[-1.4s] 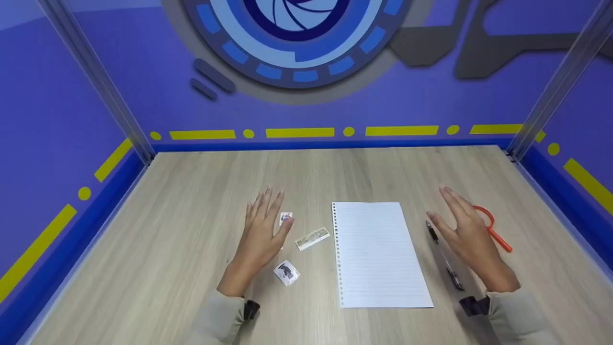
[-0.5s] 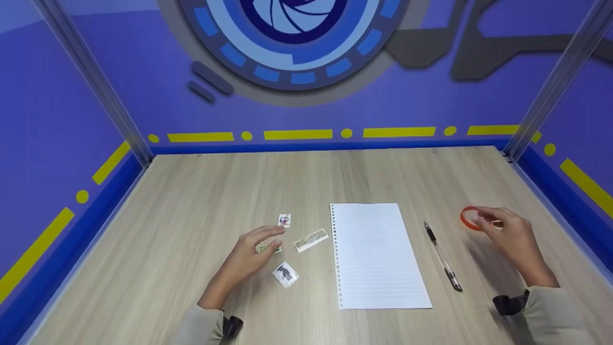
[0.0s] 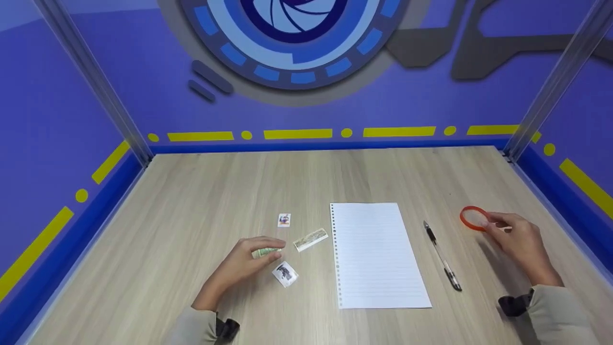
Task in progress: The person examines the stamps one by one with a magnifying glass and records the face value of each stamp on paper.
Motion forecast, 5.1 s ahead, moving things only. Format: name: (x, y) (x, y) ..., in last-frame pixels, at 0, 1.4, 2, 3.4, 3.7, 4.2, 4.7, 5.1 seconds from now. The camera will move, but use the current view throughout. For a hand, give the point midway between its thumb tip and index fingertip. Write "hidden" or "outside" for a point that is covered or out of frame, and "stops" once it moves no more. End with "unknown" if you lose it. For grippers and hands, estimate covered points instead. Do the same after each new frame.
orange magnifying glass: (482, 225) (484, 227) (484, 228) (481, 225) (476, 222) (472, 215) (452, 208) (435, 209)
left hand: (286, 254) (285, 276) stops
right hand: (487, 222) (491, 231) (490, 235) (487, 235) (482, 231) (480, 225) (463, 215) (448, 215)

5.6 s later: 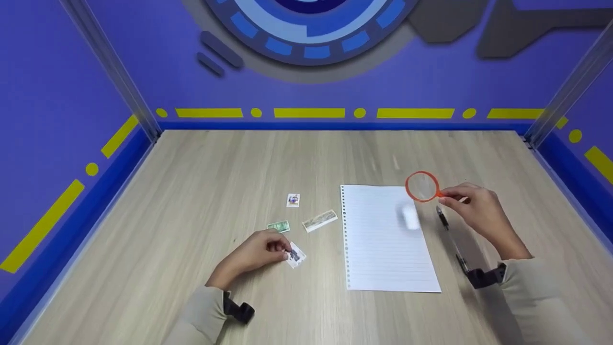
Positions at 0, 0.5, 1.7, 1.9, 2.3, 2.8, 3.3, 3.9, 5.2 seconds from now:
orange magnifying glass: (436, 194) (409, 195) (340, 229) (335, 237) (329, 251) (321, 263) (320, 267) (321, 264) (360, 221)
right hand: (442, 201) (416, 202) (348, 235) (343, 243) (337, 256) (331, 267) (328, 271) (330, 268) (368, 228)

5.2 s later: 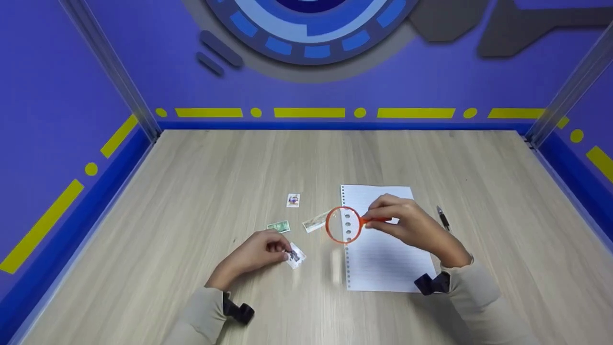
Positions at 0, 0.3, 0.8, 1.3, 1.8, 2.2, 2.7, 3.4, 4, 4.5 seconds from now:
orange magnifying glass: (360, 221) (374, 211) (398, 197) (425, 188) (447, 188) (466, 190) (484, 200) (504, 214) (509, 221) (509, 224)
right hand: (368, 228) (380, 219) (405, 206) (432, 196) (453, 197) (471, 200) (489, 209) (506, 222) (511, 230) (510, 232)

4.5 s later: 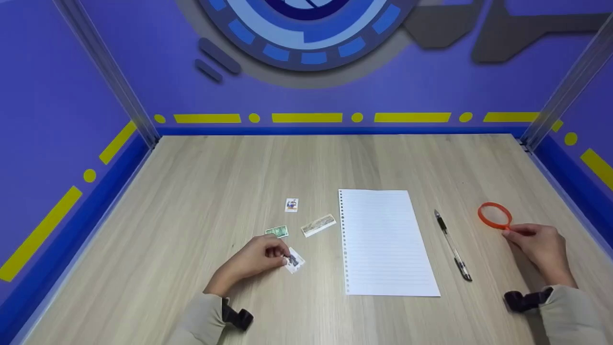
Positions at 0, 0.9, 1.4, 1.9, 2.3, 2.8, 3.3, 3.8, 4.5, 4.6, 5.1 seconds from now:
left hand: (290, 262) (292, 262) (297, 249) (312, 231) (332, 223) (351, 228) (362, 251) (363, 258) stops
right hand: (507, 235) (508, 227) (503, 220) (486, 218) (465, 222) (451, 221) (444, 222) (440, 226) (440, 224) stops

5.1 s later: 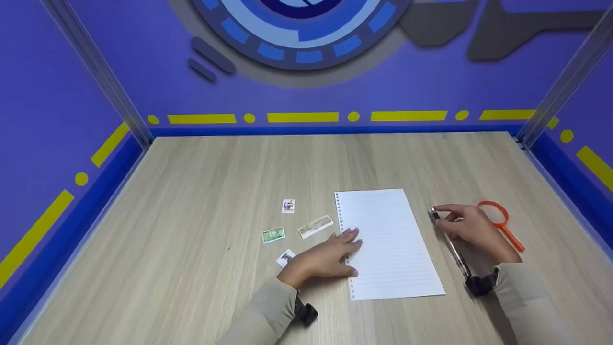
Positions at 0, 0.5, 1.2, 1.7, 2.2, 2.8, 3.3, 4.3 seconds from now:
black and clear pen: (450, 242) (449, 236) (403, 223) (409, 207) (413, 191) (392, 208) (387, 208) (385, 211)
right hand: (438, 220) (436, 214) (416, 212) (407, 207) (391, 206) (366, 217) (363, 220) (362, 222)

